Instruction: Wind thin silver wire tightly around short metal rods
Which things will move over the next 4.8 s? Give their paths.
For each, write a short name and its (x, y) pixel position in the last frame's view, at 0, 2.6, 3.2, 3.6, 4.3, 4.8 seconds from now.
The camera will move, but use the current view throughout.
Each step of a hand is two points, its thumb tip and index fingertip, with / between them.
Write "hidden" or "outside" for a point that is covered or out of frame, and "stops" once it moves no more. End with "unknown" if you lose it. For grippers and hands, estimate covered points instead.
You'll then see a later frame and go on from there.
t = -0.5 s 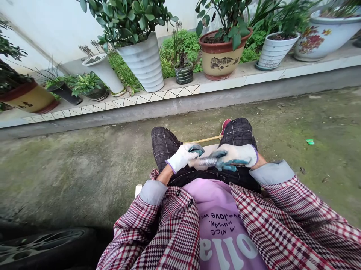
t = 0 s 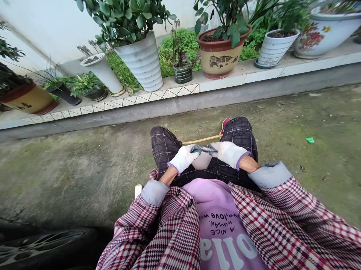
thick stick wound with a large coil of silver wire: (210, 149) (210, 152) (207, 161) (210, 149) (206, 160) (207, 152)
right hand: (212, 153)/(212, 151) (212, 152)/(212, 151) (213, 164)/(210, 162) (210, 151)/(212, 150) (214, 165)/(210, 164) unknown

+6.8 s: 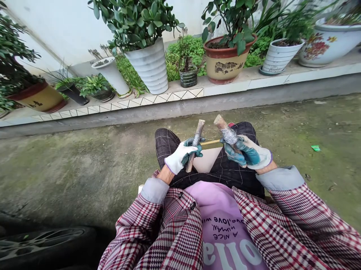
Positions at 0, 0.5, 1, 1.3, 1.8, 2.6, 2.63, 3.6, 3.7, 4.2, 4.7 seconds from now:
thick stick wound with a large coil of silver wire: (231, 139) (242, 132) (277, 137) (274, 112) (298, 101) (253, 155) (253, 153) (239, 131) (229, 132) (205, 137) (206, 142)
slim stick wound with a small coil of silver wire: (195, 145) (192, 144) (200, 144) (205, 153) (208, 156) (187, 146) (185, 145) hidden hidden hidden hidden
left hand: (202, 150)/(203, 143) (196, 145)/(201, 136) (203, 150)/(205, 140) (203, 154)/(217, 148) (205, 158)/(216, 154) (193, 152)/(191, 137) (190, 150)/(190, 136) (188, 135)/(191, 133) (198, 141)/(200, 136) (204, 149)/(205, 143) (203, 147)/(200, 149)
right hand: (235, 145)/(224, 146) (242, 143)/(228, 137) (275, 156)/(248, 135) (270, 130)/(252, 116) (293, 130)/(266, 111) (251, 186)/(224, 161) (251, 186)/(224, 161) (230, 132)/(231, 129) (221, 138)/(224, 135) (207, 146)/(206, 143) (209, 151)/(210, 149)

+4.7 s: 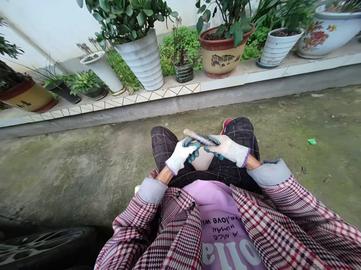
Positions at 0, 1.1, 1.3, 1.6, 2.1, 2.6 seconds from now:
thick stick wound with a large coil of silver wire: (203, 140) (201, 139) (202, 137) (202, 138) (207, 136) (210, 134)
left hand: (200, 145)/(197, 147) (199, 144)/(199, 143) (197, 144)/(197, 144) (197, 145)/(198, 145) (198, 154)/(200, 155) (198, 151)/(202, 149)

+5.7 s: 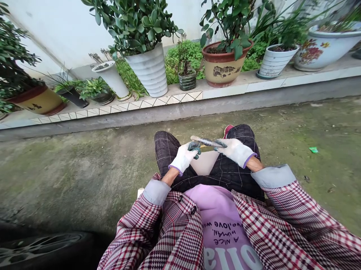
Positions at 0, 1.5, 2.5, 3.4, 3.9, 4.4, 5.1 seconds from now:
thick stick wound with a large coil of silver wire: (209, 143) (211, 138) (210, 139) (207, 151) (211, 161) (209, 147) (206, 144)
left hand: (198, 151)/(199, 147) (198, 147)/(198, 147) (196, 146)/(193, 146) (203, 152)/(200, 152) (200, 162)/(206, 159) (198, 154)/(199, 145) (198, 147)/(197, 147)
right hand: (216, 149)/(214, 146) (213, 145)/(214, 144) (212, 146)/(213, 144) (215, 158)/(216, 159) (215, 158)/(213, 158) (216, 152)/(216, 152) (213, 151)/(211, 147)

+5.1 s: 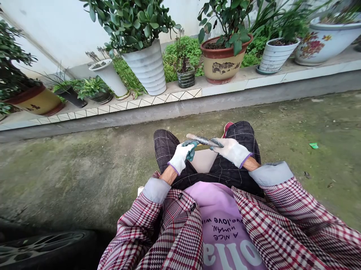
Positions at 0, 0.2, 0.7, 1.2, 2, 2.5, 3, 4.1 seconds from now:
thick stick wound with a large coil of silver wire: (205, 141) (206, 140) (205, 145) (204, 142) (205, 144) (209, 155) (211, 154) hidden
right hand: (212, 148)/(211, 144) (213, 147)/(211, 142) (213, 151)/(210, 154) (210, 149)/(208, 145) (208, 148)/(209, 153) (214, 156)/(214, 164) (217, 147)/(216, 145) unknown

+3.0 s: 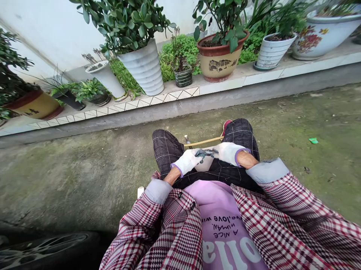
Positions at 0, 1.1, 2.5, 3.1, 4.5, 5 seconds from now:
slim stick wound with a small coil of silver wire: (188, 141) (190, 141) (190, 169) hidden (191, 165) (191, 168)

